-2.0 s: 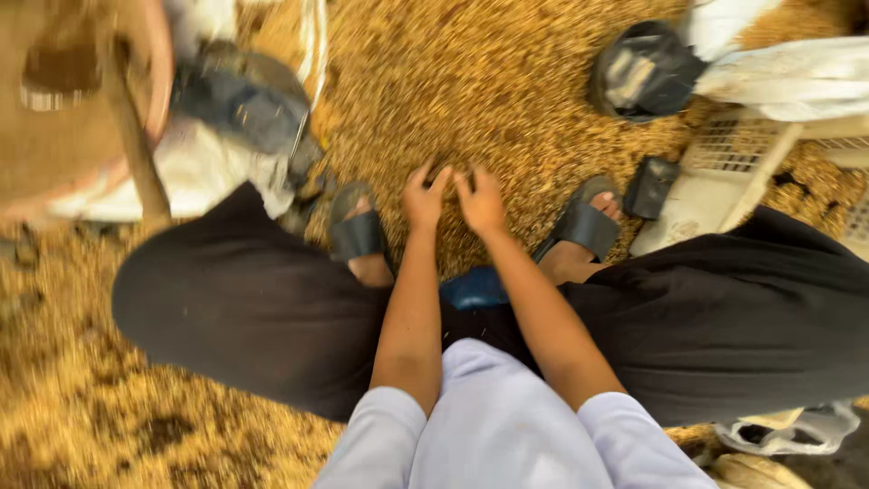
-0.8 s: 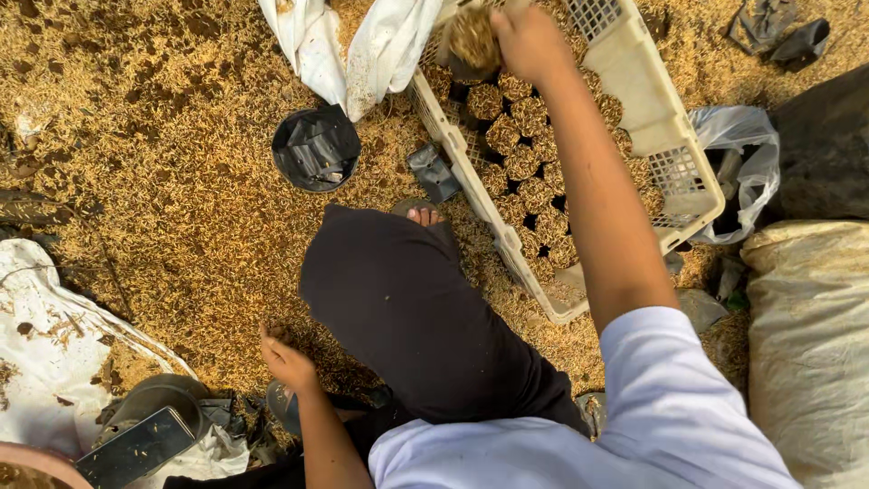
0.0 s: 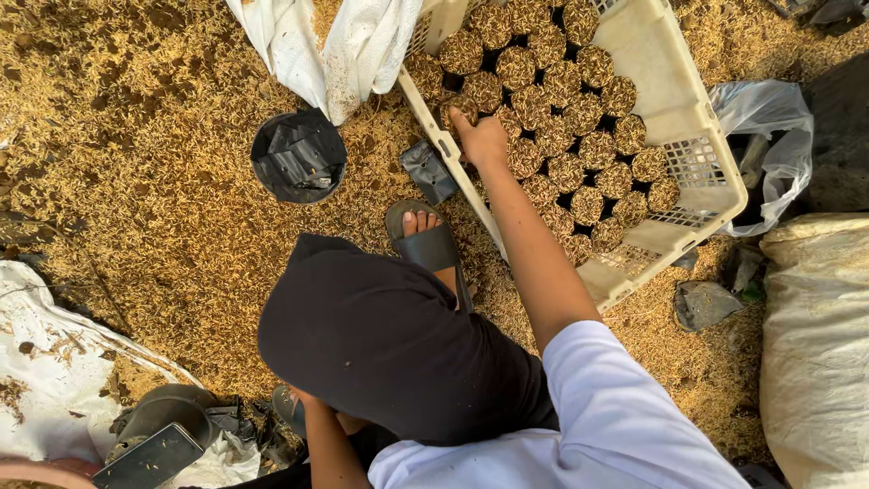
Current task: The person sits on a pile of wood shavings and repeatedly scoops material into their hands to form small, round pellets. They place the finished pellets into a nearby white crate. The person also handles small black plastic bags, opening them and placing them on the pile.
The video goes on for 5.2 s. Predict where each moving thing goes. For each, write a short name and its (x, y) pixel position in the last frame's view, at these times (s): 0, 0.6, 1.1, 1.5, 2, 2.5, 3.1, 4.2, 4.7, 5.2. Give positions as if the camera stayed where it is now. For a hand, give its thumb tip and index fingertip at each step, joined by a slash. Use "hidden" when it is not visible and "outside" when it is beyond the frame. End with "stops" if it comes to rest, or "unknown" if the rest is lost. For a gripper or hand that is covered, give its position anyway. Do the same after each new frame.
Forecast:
small black seedling bag filled with husks: (459, 114) (445, 103) (445, 103) hidden hidden hidden hidden hidden hidden hidden
small black plastic seedling bag: hidden hidden hidden (310, 149) (182, 322) (253, 322) (208, 350) (204, 348) stops
left hand: (314, 342)/(312, 335) (321, 345)/(317, 336) (299, 347)/(294, 339) (293, 339)/(290, 329) (216, 352)/(219, 328) (251, 341)/(257, 329) (223, 356)/(209, 348) (215, 369)/(207, 361) (199, 367)/(194, 353) (208, 362)/(193, 360)
right hand: (447, 106)/(466, 145) (452, 88)/(474, 112) (334, 142)/(346, 115) (327, 140)/(332, 129) (208, 331)/(210, 312) (267, 321)/(274, 312) (219, 350)/(215, 340) (208, 339)/(205, 329) (205, 356)/(203, 327) (209, 339)/(203, 313)

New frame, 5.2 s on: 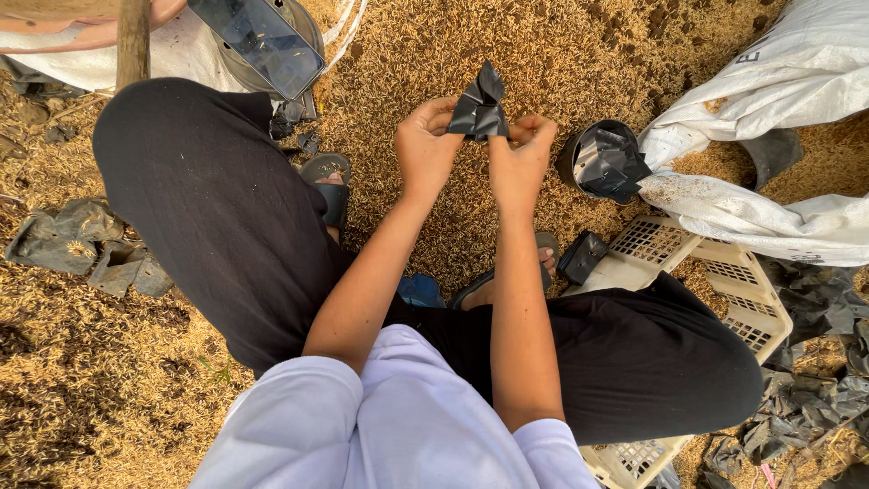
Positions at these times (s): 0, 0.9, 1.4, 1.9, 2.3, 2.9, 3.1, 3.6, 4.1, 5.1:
small black plastic seedling bag: (479, 109) (477, 118) (472, 119) (482, 123) (489, 123) (498, 124) (496, 124) (491, 129) (471, 153) (457, 162)
left hand: (469, 121)/(462, 103) (467, 122)/(450, 110) (466, 120)/(456, 98) (469, 118)/(467, 92) (461, 110)/(464, 99) (473, 117)/(485, 77) (476, 113)/(483, 88) (471, 127)/(471, 87) (455, 148)/(456, 147) (440, 164)/(453, 138)
right hand: (489, 119)/(521, 114) (479, 132)/(491, 121) (485, 132)/(504, 117) (507, 125)/(515, 128) (513, 129)/(528, 114) (504, 130)/(516, 112) (516, 127)/(527, 118) (521, 146)/(531, 122) (480, 161)/(502, 144) (466, 164)/(473, 157)

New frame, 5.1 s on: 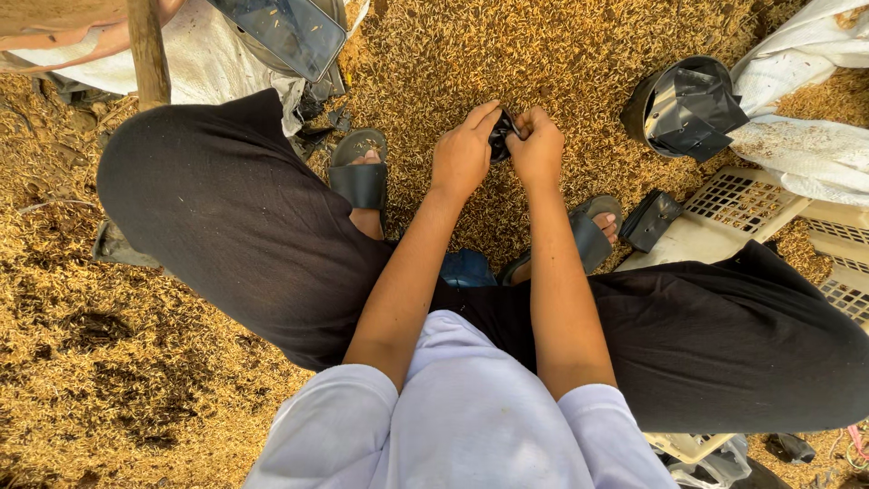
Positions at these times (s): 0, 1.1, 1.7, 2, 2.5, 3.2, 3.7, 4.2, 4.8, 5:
small black plastic seedling bag: (501, 136) (413, 81) (425, 72) (447, 91) (492, 136) (482, 132) (482, 128) (477, 136) (483, 141) (482, 141)
left hand: (482, 142)/(496, 111) (401, 90)/(387, 51) (413, 75)/(406, 35) (433, 98)/(431, 56) (483, 148)/(484, 116) (471, 144)/(475, 109) (468, 146)/(476, 107) (460, 153)/(466, 118) (468, 152)/(484, 120) (469, 155)/(483, 120)
right hand: (512, 135)/(520, 126) (428, 151)/(426, 125) (448, 126)/(466, 63) (472, 161)/(465, 127) (510, 110)/(519, 102) (500, 129)/(515, 116) (494, 128)/(504, 123) (470, 179)/(497, 136) (483, 186)/(485, 168) (496, 154)/(512, 135)

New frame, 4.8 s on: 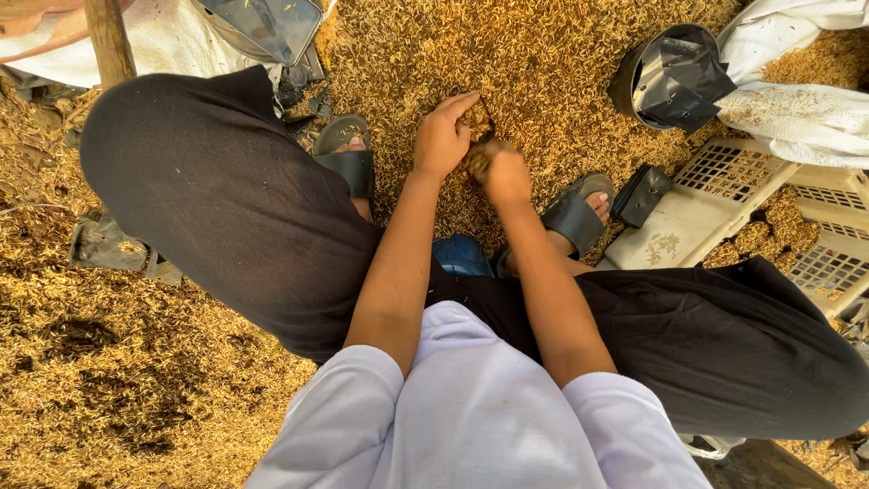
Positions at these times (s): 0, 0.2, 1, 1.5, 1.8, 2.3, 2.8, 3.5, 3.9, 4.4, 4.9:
small black plastic seedling bag: (474, 120) (472, 120) (462, 117) (458, 99) (467, 106) (464, 112) (466, 111) (459, 102) stops
left hand: (459, 131)/(475, 96) (460, 134)/(473, 96) (456, 129)/(465, 92) (465, 105)/(454, 68) (479, 110)/(467, 80) (467, 104)/(459, 93) (468, 96)/(449, 85) outside outside outside outside
right hand: (476, 166)/(477, 147) (488, 131)/(504, 111) (467, 123)/(464, 108) (472, 102)/(468, 87) (480, 102)/(487, 100) (551, 21)/(564, 4) (513, 57)/(530, 27) (513, 56)/(520, 28) stops

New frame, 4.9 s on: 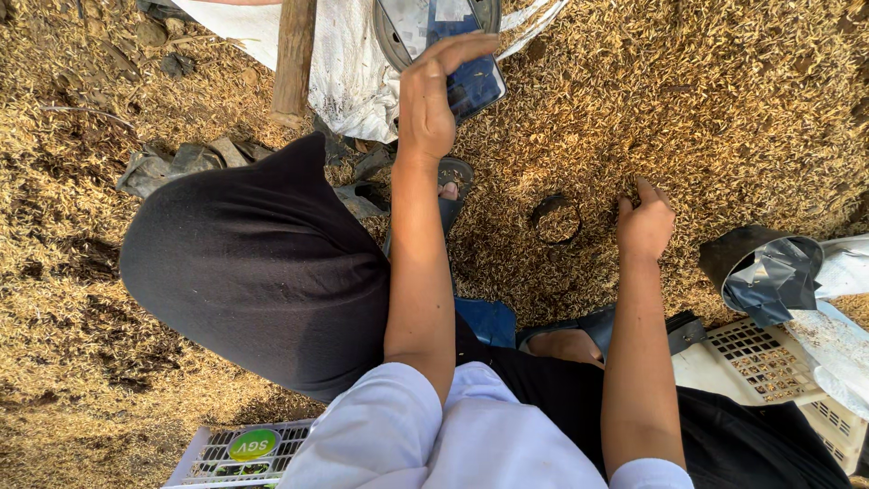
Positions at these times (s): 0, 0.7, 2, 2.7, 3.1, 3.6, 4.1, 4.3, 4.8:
small black plastic seedling bag: (554, 219) (554, 219) (554, 219) (554, 219) (554, 219) (554, 219) (554, 219) (554, 219) (553, 239)
left hand: (425, 62)/(490, 46) (426, 67)/(487, 49) (430, 70)/(488, 52) (424, 4)/outside (429, 10)/outside (430, 21)/outside (492, 71)/(490, 4) (585, 147)/(595, 125) (543, 240)/(560, 223)
right hand: (622, 202)/(642, 180) (622, 202)/(640, 182) (622, 202)/(640, 180) (622, 200)/(641, 179) (621, 200)/(641, 178) (620, 200)/(641, 179) (626, 207)/(640, 181) (616, 211)/(631, 194) (580, 265)/(593, 249)

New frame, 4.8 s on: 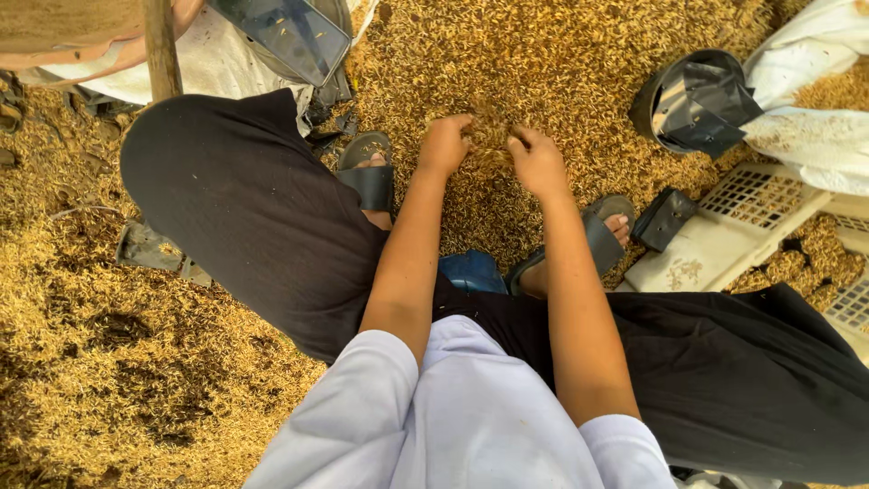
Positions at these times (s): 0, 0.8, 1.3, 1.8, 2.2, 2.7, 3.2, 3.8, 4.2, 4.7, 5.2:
small black plastic seedling bag: (485, 141) (467, 121) (459, 116) (460, 125) (474, 144) (481, 152) (463, 149) (471, 162) (465, 169) (463, 163) (465, 160)
left hand: (468, 139)/(476, 117) outside outside outside (413, 56)/(418, 46) (482, 141)/(472, 119) (464, 129)/(464, 122) (474, 134)/(477, 128) (456, 143)/(440, 159) (454, 146)/(442, 153) (459, 179)/(459, 194)
right hand: (504, 139)/(513, 124) (459, 124)/(472, 92) (449, 128)/(460, 94) (467, 130)/(468, 103) (484, 201)/(501, 184) (504, 163)/(506, 149) (449, 200)/(473, 152) (451, 205)/(469, 150) (450, 208)/(459, 153) (454, 184)/(450, 149) (461, 171)/(453, 169)

